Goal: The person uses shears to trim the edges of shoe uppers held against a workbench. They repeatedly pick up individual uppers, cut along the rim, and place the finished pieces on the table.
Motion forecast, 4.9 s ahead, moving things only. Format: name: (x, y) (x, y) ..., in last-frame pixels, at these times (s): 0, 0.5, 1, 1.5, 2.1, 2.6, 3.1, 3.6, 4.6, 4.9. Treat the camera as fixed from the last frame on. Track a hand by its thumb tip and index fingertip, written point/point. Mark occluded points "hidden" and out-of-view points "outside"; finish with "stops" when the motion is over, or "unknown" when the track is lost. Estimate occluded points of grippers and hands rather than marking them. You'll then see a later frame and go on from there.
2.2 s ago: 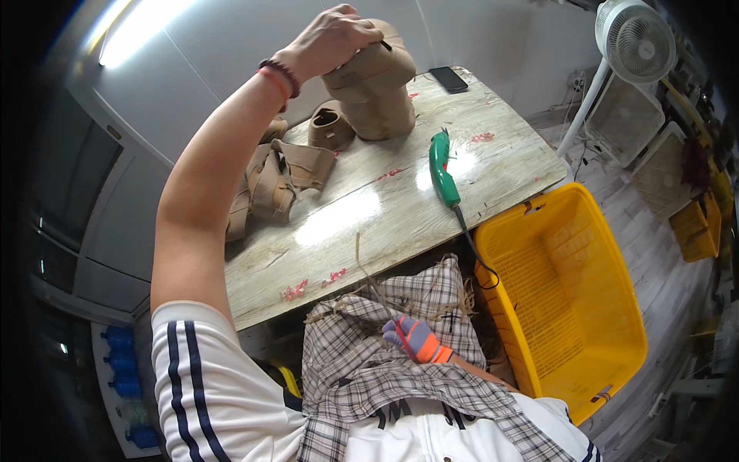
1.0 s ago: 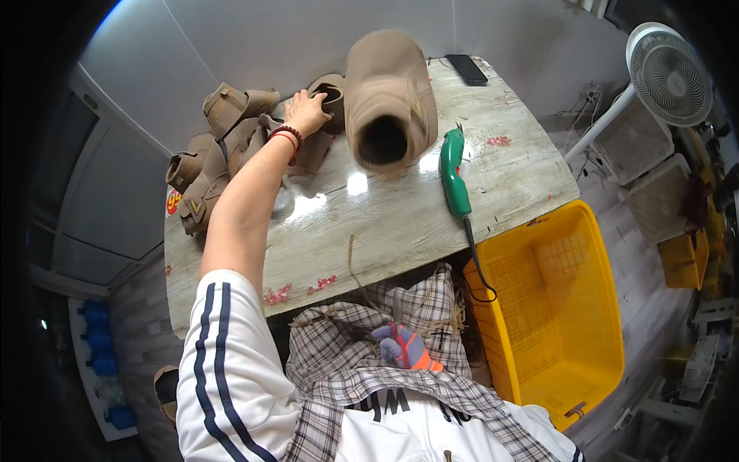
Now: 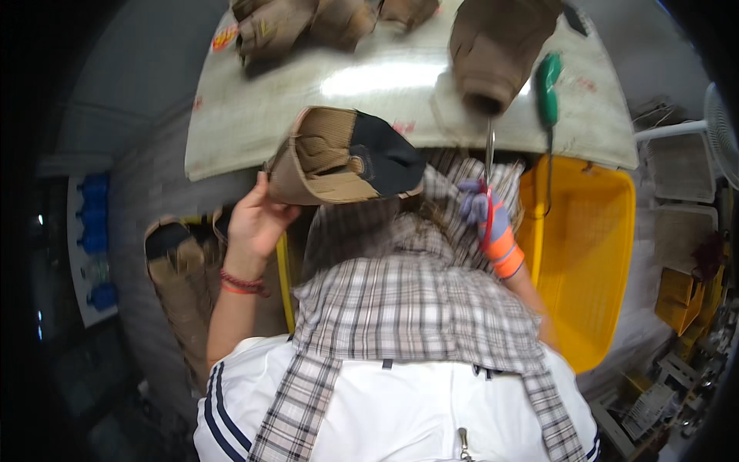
brown shoe upper: (344, 157) (359, 223) (364, 218) (361, 217) (361, 217) (361, 216) (366, 216) (359, 216) stops
red-handled shears: (488, 185) (419, 222) (417, 213) (407, 214) (404, 219) (405, 219) (419, 196) (406, 215) (399, 215) (408, 199)
left hand: (259, 168)/(280, 160) (298, 230)/(311, 219) (313, 217)/(319, 211) (312, 216)/(320, 208) (316, 218)/(320, 209) (304, 217)/(319, 210) (302, 217)/(319, 211) (316, 218)/(321, 209) stops
right hand: (471, 195)/(462, 187) (432, 230)/(433, 212) (430, 227)/(432, 211) (419, 225)/(420, 207) (417, 229)/(421, 216) (418, 234)/(420, 216) (410, 216)/(424, 212) (418, 227)/(421, 209) (414, 222)/(418, 205) (414, 213)/(419, 200)

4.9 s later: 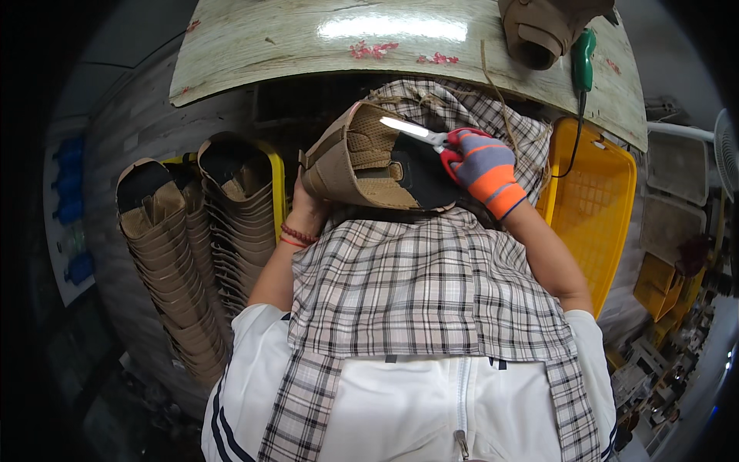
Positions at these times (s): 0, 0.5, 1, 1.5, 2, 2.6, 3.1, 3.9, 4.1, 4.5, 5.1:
brown shoe upper: (375, 158) (372, 156) (373, 160) (371, 152) (368, 165) (368, 166) (368, 167) (360, 165) (359, 165) (354, 163) (362, 169)
red-handled shears: (436, 140) (447, 156) (447, 151) (436, 187) (424, 193) (423, 193) (421, 193) (392, 176) (386, 174) (381, 172) (424, 171)
left hand: (327, 155)/(332, 148) (315, 151)/(325, 142) (324, 152)/(325, 142) (312, 165)/(322, 157) (328, 191)/(327, 174) (329, 193)/(327, 174) (327, 192)/(327, 171) (318, 192)/(323, 180) (318, 193)/(323, 182) (319, 191)/(322, 180) (324, 197)/(328, 179)
right hand: (442, 156)/(448, 143) (461, 166)/(465, 147) (461, 160)/(467, 141) (444, 202)/(452, 186) (438, 203)/(441, 185) (439, 201)/(441, 184) (438, 200)/(441, 184) (413, 189)/(416, 169) (405, 187)/(413, 170) (412, 187)/(416, 167) (440, 187)/(444, 165)

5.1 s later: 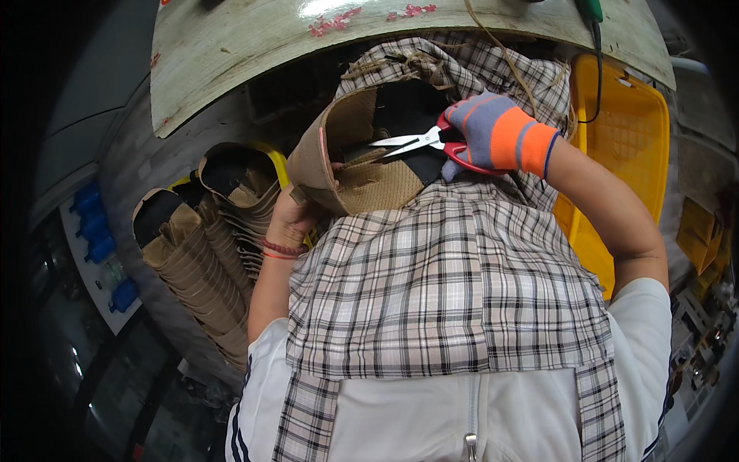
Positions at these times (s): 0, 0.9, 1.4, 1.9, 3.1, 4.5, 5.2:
brown shoe upper: (364, 148) (362, 146) (361, 146) (359, 142) (362, 136) (349, 146) outside
red-handled shears: (431, 139) (394, 153) (391, 154) (402, 133) (419, 143) (459, 127) (482, 118)
left hand: (329, 187)/(331, 166) (328, 184)/(329, 165) (329, 185)/(328, 166) (290, 147)/(300, 132) (298, 128)/(314, 114) (299, 127)/(313, 105) outside
right hand: (451, 153)/(452, 127) (409, 182)/(432, 145) (400, 180)/(436, 155) (405, 133)/(462, 166) (425, 123)/(456, 189) (466, 149)/(469, 145) (493, 136)/(460, 138)

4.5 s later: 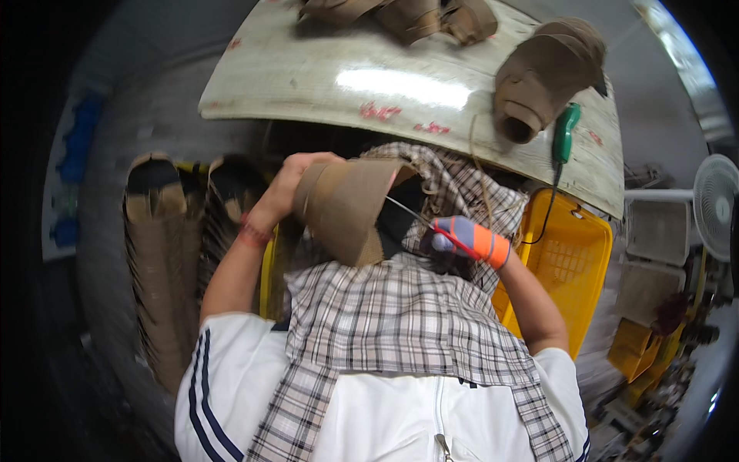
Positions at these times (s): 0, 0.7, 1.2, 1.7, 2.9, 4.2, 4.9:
brown shoe upper: (356, 208) (413, 85) (432, 99) stops
brown shoe upper: (408, 18) (408, 18) (402, 14) outside (363, 193) (359, 201) (360, 203)
red-handled shears: (431, 225) (452, 222) (460, 223) (459, 219) (430, 226) (401, 202) (426, 193)
left hand: (331, 177)/(345, 167) (390, 76)/(415, 72) (396, 13)/outside outside (318, 182)/(325, 177) (320, 189)/(322, 184) (320, 190)/(324, 184)
right hand: (432, 243)/(434, 241) (456, 235)/(430, 233) (460, 235)/(431, 235) (458, 232)/(434, 232) (432, 240)/(436, 234) (413, 213)/(418, 199) (431, 206)/(437, 194)

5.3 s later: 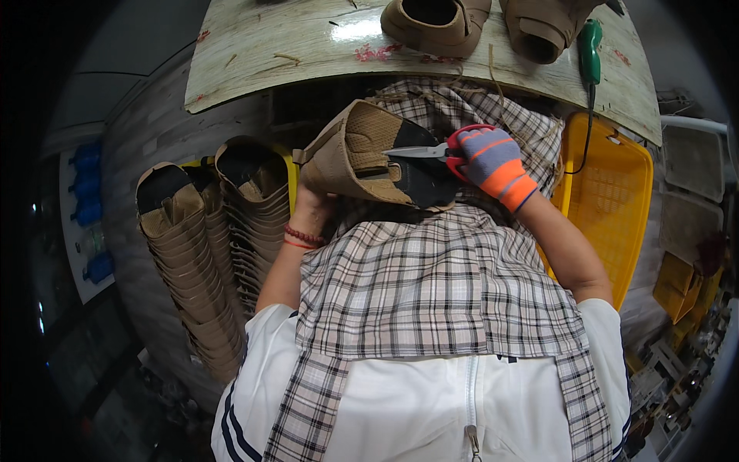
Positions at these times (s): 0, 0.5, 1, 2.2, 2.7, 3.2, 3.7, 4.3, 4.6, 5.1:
brown shoe upper: (375, 157) (371, 160) (376, 167) (379, 146) (377, 150) (375, 154) (366, 166) (360, 169) stops
red-handled shears: (440, 151) (439, 187) (429, 192) (453, 130) (445, 144) (446, 141) (405, 177) (389, 180) (387, 176) (395, 167)
left hand: (323, 158)/(329, 150) (312, 174)/(323, 167) (319, 185)/(332, 176) (330, 156)/(333, 149) (335, 155)/(335, 146) (337, 153)/(337, 145) (316, 189)/(325, 177) (317, 196)/(320, 185) stops
right hand: (453, 158)/(457, 142) (453, 197)/(460, 180) (447, 199)/(453, 183) (465, 147)/(470, 129) (462, 152)/(465, 130) (464, 146)/(468, 127) (421, 186)/(424, 169) (408, 188)/(410, 169) (407, 187)/(410, 168) (422, 177)/(426, 162)

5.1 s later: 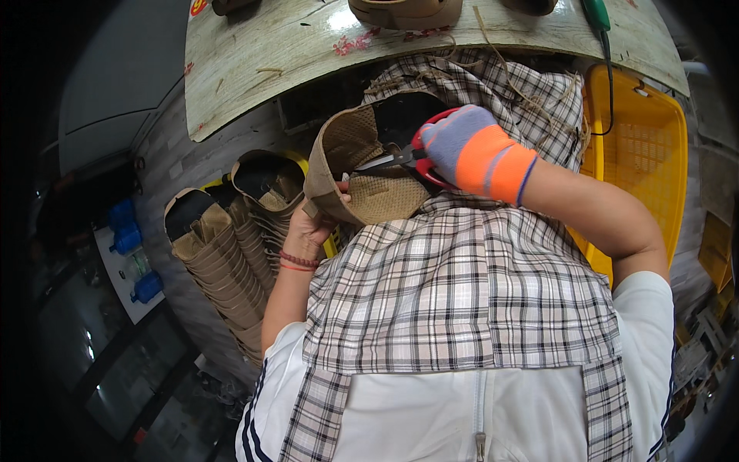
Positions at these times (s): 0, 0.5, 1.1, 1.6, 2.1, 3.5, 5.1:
brown shoe upper: (375, 158) (378, 160) (373, 163) (374, 163) (375, 151) (386, 143) (365, 170)
red-handled shears: (406, 156) (424, 155) (404, 163) (408, 160) (407, 145) (448, 160) (458, 161)
left hand: (338, 196)/(341, 183) (345, 196)/(348, 181) (347, 197)/(349, 179) (347, 193)/(348, 177) (313, 160)/(328, 152) (329, 143)/(335, 131) (297, 149)/(327, 131)
right hand: (436, 162)/(439, 145) (442, 177)/(450, 143) (417, 190)/(430, 153) (421, 179)/(441, 158) (405, 145)/(465, 172) (457, 176)/(474, 187) (470, 179)/(487, 178)

